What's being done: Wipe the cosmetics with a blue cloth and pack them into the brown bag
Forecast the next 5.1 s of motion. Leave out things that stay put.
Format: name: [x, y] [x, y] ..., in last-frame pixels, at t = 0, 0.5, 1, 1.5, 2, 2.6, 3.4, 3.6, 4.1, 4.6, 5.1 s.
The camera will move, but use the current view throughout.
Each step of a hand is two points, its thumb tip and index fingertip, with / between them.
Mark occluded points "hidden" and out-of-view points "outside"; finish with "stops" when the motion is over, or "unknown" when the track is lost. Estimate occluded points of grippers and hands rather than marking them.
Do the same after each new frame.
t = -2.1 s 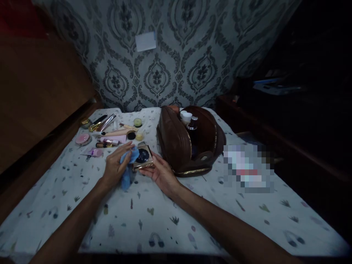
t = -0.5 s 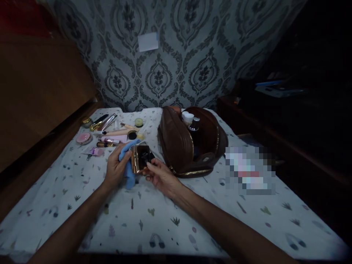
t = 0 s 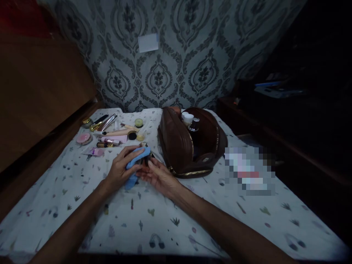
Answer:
blue cloth: [136, 162] [151, 174] [141, 164] [138, 158] [145, 164] [137, 161] [142, 174] [152, 163] [192, 161] [183, 165] [182, 165]
square gold compact: [145, 158] [156, 157] [145, 172] [151, 159] [153, 159] [152, 159] [151, 158] [169, 145] [207, 122] [202, 130] hidden
left hand: [140, 164]/[144, 149] [150, 184]/[158, 168] [139, 162]/[145, 152] [137, 159]/[142, 156] [142, 165]/[146, 161] [145, 162]/[145, 150] [138, 166]/[142, 159] [149, 162]/[156, 153] [184, 157]/[201, 149] [173, 160]/[192, 155] [175, 160]/[192, 156]
right hand: [148, 161]/[146, 159] [156, 153]/[146, 161] [149, 158]/[142, 162] [158, 149]/[148, 152] [157, 150]/[150, 152] [158, 150]/[149, 149] [151, 160]/[153, 152] [171, 148]/[174, 131] [215, 120]/[216, 108] [209, 136]/[203, 127] [205, 136]/[200, 132]

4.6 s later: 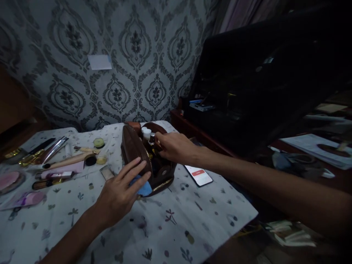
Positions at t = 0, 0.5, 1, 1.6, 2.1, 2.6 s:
blue cloth: [143, 187] [142, 187] [142, 188] [151, 158] [128, 162] [142, 170]
left hand: [133, 183]/[150, 174] [134, 184]/[150, 174] [135, 184]/[149, 174] [144, 158]/[155, 154] [143, 157]/[147, 157] [151, 167]/[155, 161]
right hand: [162, 150]/[157, 142] [160, 150]/[157, 146] [159, 147]/[156, 143] [163, 153]/[159, 149] [175, 166]/[175, 170] [177, 166]/[174, 169]

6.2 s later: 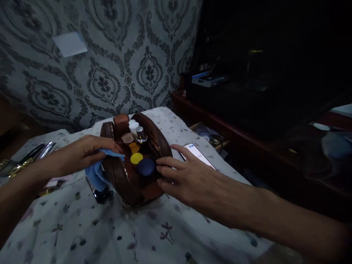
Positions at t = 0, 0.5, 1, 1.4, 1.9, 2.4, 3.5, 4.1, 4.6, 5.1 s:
blue cloth: [98, 171] [103, 172] [57, 203] [100, 192] [94, 201] [58, 225] outside outside outside [50, 260]
foundation bottle with black cap: [98, 191] [98, 191] [98, 191] [98, 191] [95, 206] [76, 205] [69, 248] [69, 248] outside [70, 240]
left hand: [110, 154]/[122, 155] [107, 153]/[124, 149] [61, 174]/[70, 165] [94, 195]/[105, 183] [96, 207]/[103, 190] [68, 202]/[73, 205] [45, 230]/[64, 233] [44, 227]/[49, 244] [43, 218]/[31, 246] [55, 226]/[66, 203]
right hand: [173, 185]/[166, 192] [172, 187]/[164, 193] [165, 188]/[149, 191] [97, 259]/[81, 240] [91, 231]/[94, 192] [74, 233]/[82, 195] [61, 263]/[72, 251] outside/[66, 236] outside/[58, 246] [60, 256]/[77, 216]

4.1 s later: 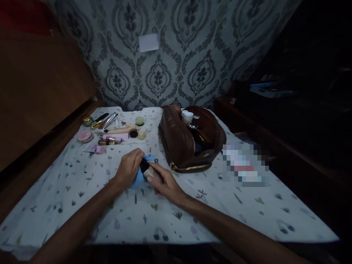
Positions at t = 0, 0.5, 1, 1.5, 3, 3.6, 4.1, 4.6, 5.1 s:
foundation bottle with black cap: [149, 172] [146, 177] [152, 166] [157, 163] [158, 167] [154, 174] [152, 164] [158, 160] [156, 158]
left hand: [142, 152]/[140, 164] [140, 149]/[130, 161] [144, 156]/[152, 146] [146, 159]/[152, 157] [146, 160]/[152, 155] [147, 158]/[150, 160] [147, 154]/[144, 156] [151, 161]/[150, 162] [150, 163]/[149, 163]
right hand: [146, 177]/[143, 167] [147, 178]/[142, 169] [155, 168]/[151, 158] [155, 165]/[157, 159] [153, 172]/[152, 159] [154, 180]/[151, 155] [152, 170]/[151, 156] [160, 156]/[158, 157] [157, 153]/[154, 156]

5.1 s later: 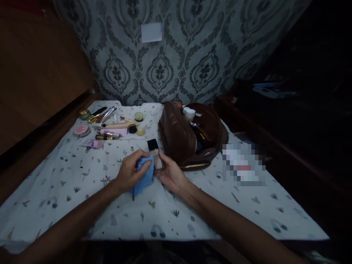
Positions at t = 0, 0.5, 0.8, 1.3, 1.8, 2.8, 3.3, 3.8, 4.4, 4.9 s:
blue cloth: [143, 175] [155, 174] [141, 170] [153, 168] [143, 179] [138, 186] [138, 187] [175, 179] [190, 189] [189, 190]
foundation bottle with black cap: [156, 155] [153, 154] [150, 160] [152, 153] [153, 158] [156, 158] [159, 161] [210, 145] [217, 125] hidden
left hand: [149, 160]/[149, 160] [158, 178]/[160, 177] [148, 157]/[152, 154] [155, 169]/[157, 169] [155, 178]/[153, 179] [156, 178]/[153, 170] [156, 177]/[149, 172] [198, 167]/[187, 155] [198, 176]/[207, 162] [195, 175]/[207, 163]
right hand: [156, 150]/[154, 153] [155, 153]/[151, 155] [156, 152]/[151, 156] [153, 157]/[154, 154] [154, 158]/[155, 154] [159, 153]/[158, 141] [160, 165]/[160, 149] [218, 138]/[218, 128] [215, 130]/[207, 121] unknown

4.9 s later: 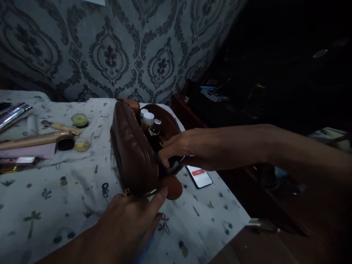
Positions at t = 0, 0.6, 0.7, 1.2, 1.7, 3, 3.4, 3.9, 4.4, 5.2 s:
blue cloth: [146, 251] [140, 254] [139, 255] [140, 250] hidden [149, 193] [148, 193] [149, 193] [122, 198] [135, 197]
brown leather cosmetics bag: [147, 150] [146, 150] [146, 150] [146, 148] [149, 144] [153, 143] [154, 145] [153, 145] [149, 151] [155, 151]
left hand: [155, 213]/[167, 191] [154, 212]/[166, 191] [154, 212]/[166, 190] [151, 203]/[166, 184] [154, 173]/[173, 155] [177, 160]/[180, 154] [172, 161]/[173, 154] [171, 160]/[171, 151] [124, 178]/[133, 165] [130, 177]/[153, 161]

